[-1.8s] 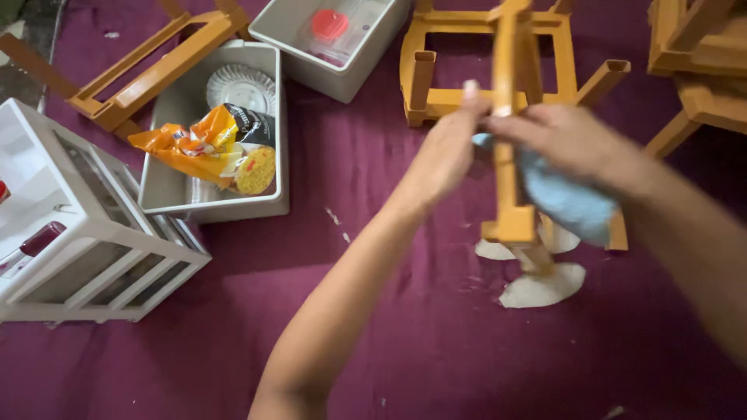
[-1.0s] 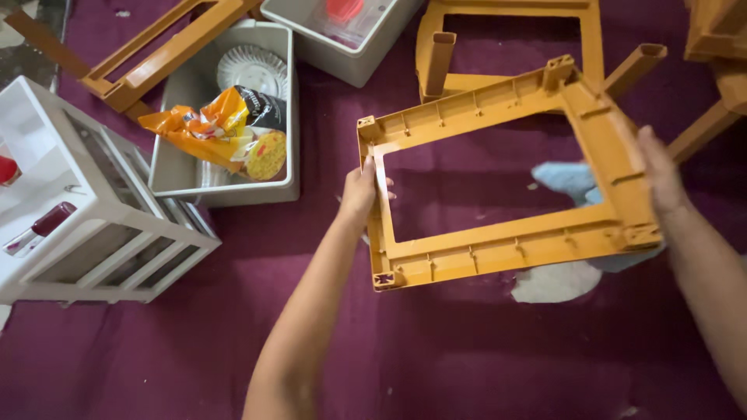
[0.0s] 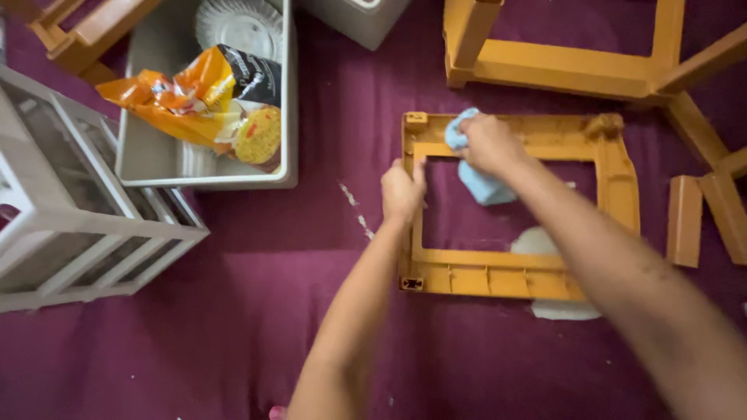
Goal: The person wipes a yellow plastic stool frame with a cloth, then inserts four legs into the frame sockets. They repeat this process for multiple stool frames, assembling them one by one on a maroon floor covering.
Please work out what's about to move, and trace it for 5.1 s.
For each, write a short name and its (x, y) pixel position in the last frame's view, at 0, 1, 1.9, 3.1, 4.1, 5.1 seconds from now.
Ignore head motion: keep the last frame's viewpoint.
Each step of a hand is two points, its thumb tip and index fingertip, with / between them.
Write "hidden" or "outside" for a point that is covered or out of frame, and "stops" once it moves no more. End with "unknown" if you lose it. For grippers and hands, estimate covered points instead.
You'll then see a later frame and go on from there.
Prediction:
yellow plastic frame without legs: (517, 205) (515, 205) (520, 203) (518, 188) (520, 197) (514, 198)
light blue cloth: (479, 166) (428, 214) (425, 212) (448, 268) (548, 269) (580, 293)
left hand: (423, 157)/(414, 165) (393, 149)/(414, 170) (398, 148)/(417, 156) (426, 161)/(422, 165) (430, 186)/(418, 193) (427, 185)/(420, 190)
right hand: (458, 152)/(460, 132) (423, 188)/(410, 176) (429, 194)/(418, 181) (455, 276)/(436, 259) (564, 281)/(536, 268) (575, 271)/(572, 256)

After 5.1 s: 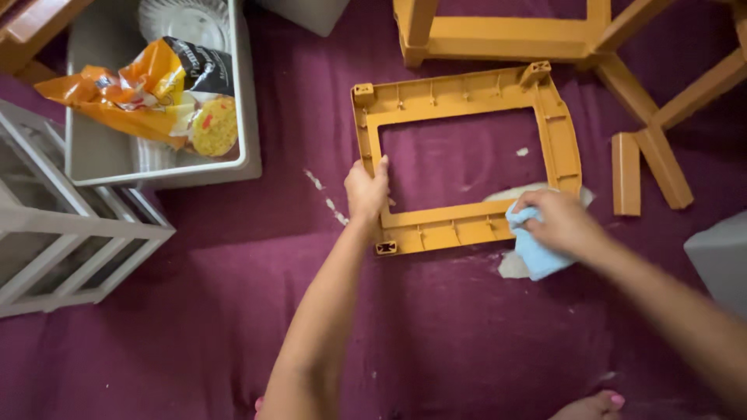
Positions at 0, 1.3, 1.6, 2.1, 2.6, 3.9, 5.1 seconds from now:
light blue cloth: (537, 243) (569, 149) (565, 205) (415, 121) (510, 125) (431, 188) (539, 120)
left hand: (386, 157)/(381, 165) (386, 156)/(379, 163) (388, 157)/(381, 165) (387, 155)/(384, 167) (380, 151)/(385, 169) (362, 142)/(379, 161) (381, 151)/(384, 167)
right hand: (530, 223)/(527, 210) (566, 167)/(576, 153) (547, 204)/(549, 202) (427, 120)/(427, 118) (524, 109)/(532, 104) (399, 188)/(381, 169) (542, 147)/(536, 123)

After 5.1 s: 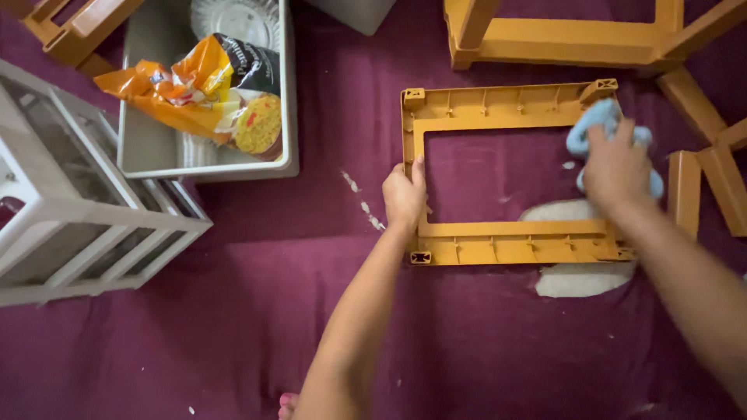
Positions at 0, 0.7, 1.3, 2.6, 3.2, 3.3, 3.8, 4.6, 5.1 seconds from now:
yellow plastic frame without legs: (516, 175) (516, 172) (515, 174) (522, 175) (519, 180) (513, 184) (508, 190) outside outside
light blue cloth: (600, 138) (497, 226) (542, 215) (464, 112) (693, 196) (678, 203) (695, 237) stops
yellow plastic frame with four legs: (566, 23) (566, 23) (566, 23) (566, 23) (566, 23) (566, 23) outside (604, 57) (513, 150)
left hand: (420, 157)/(421, 173) (420, 157)/(419, 174) (417, 156)/(418, 175) (419, 154)/(417, 172) (419, 154)/(417, 172) (416, 156)/(418, 172) (369, 119)/(364, 145) outside outside
right hand: (595, 164)/(590, 138) (526, 256)/(496, 241) (546, 240)/(537, 216) (467, 118)/(455, 109) (686, 184)/(681, 152) (670, 182)/(696, 141) (694, 32)/(734, 27) (684, 129)/(690, 116) (608, 216)/(616, 199)

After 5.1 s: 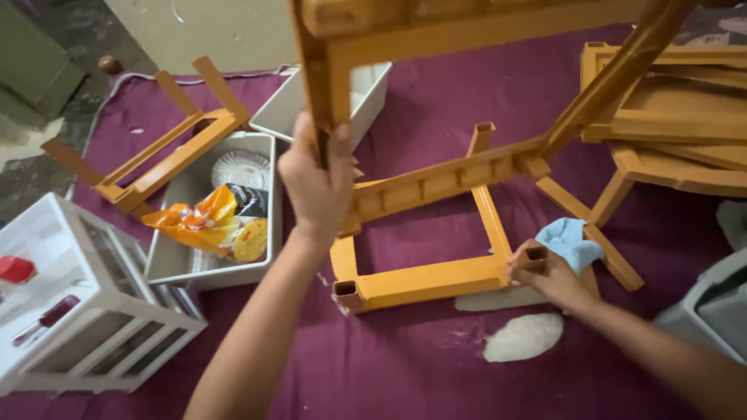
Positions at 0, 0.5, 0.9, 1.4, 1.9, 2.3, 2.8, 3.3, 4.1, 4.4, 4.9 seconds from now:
yellow plastic frame without legs: (467, 99) (508, 232) (473, 171) (447, 185) (443, 197) (443, 195) (447, 196) (443, 199) (456, 176) (457, 180) (455, 182)
yellow plastic frame with four legs: (423, 233) (405, 245) stops
left hand: (346, 125)/(341, 122) (412, 208)/(413, 200) (342, 193)/(312, 163) (317, 235)/(344, 234) (362, 285)/(361, 253) (365, 289)/(360, 259) (356, 300)/(360, 259) (360, 302)/(362, 266) (374, 251)/(367, 234) (371, 251)/(361, 230) (341, 239)/(360, 232)
right hand: (510, 274)/(516, 261) (635, 169)/(597, 199) (617, 182)/(598, 185) (577, 190)/(559, 197) (561, 207)/(549, 202) (551, 214)/(546, 202) (567, 218)/(557, 205) (567, 217)/(562, 206) (578, 215)/(564, 217) stops

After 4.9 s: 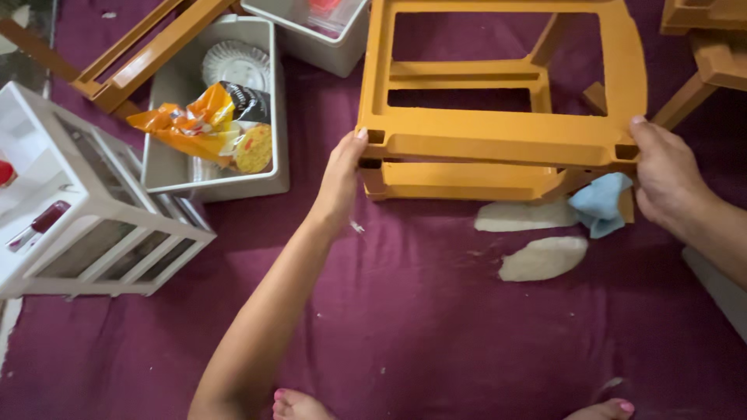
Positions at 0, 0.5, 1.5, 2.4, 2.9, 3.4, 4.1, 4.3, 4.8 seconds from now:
yellow plastic frame without legs: (502, 70) (498, 71) (496, 75) (492, 76) (486, 84) (488, 77) stops
left hand: (361, 134)/(381, 129) (359, 139)/(374, 137) (364, 143)/(378, 140) (378, 138)/(384, 147) (381, 141)/(386, 149) (381, 142)/(387, 146) (380, 139)/(387, 143) (381, 146)/(388, 148) (372, 141)/(378, 143)
right hand: (639, 119)/(616, 125) (637, 121)/(614, 126) (628, 121)/(603, 129) (615, 127)/(597, 144) (608, 129)/(581, 144) (604, 134)/(575, 139) (597, 128)/(573, 140) stops

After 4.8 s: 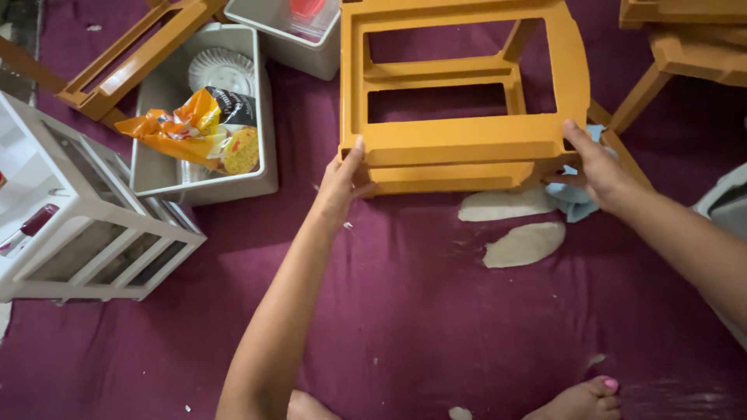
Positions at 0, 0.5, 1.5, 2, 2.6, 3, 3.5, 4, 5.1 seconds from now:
yellow plastic frame without legs: (462, 75) (465, 75) (469, 76) (464, 72) (462, 81) (464, 80) (465, 77) (496, 65) (484, 78)
yellow plastic frame with four legs: (439, 121) (439, 121) (439, 121) (439, 121) (441, 112) (439, 114) (441, 116) (471, 113) (463, 111)
left hand: (357, 140)/(364, 143) (232, 128)/(207, 98) (189, 192)/(152, 164) (350, 142)/(347, 139) (359, 152)/(375, 152) (347, 135)/(375, 148) (345, 137)/(372, 151) (369, 86)/(345, 84) (486, 220)/(489, 199)
right hand: (571, 123)/(553, 130) (572, 126)/(557, 134) (576, 121)/(559, 132) (576, 116)/(552, 128) (574, 136)/(549, 144) (575, 132)/(554, 139) (574, 136)/(553, 141) (537, 197)/(548, 172) (628, 60)/(620, 50)

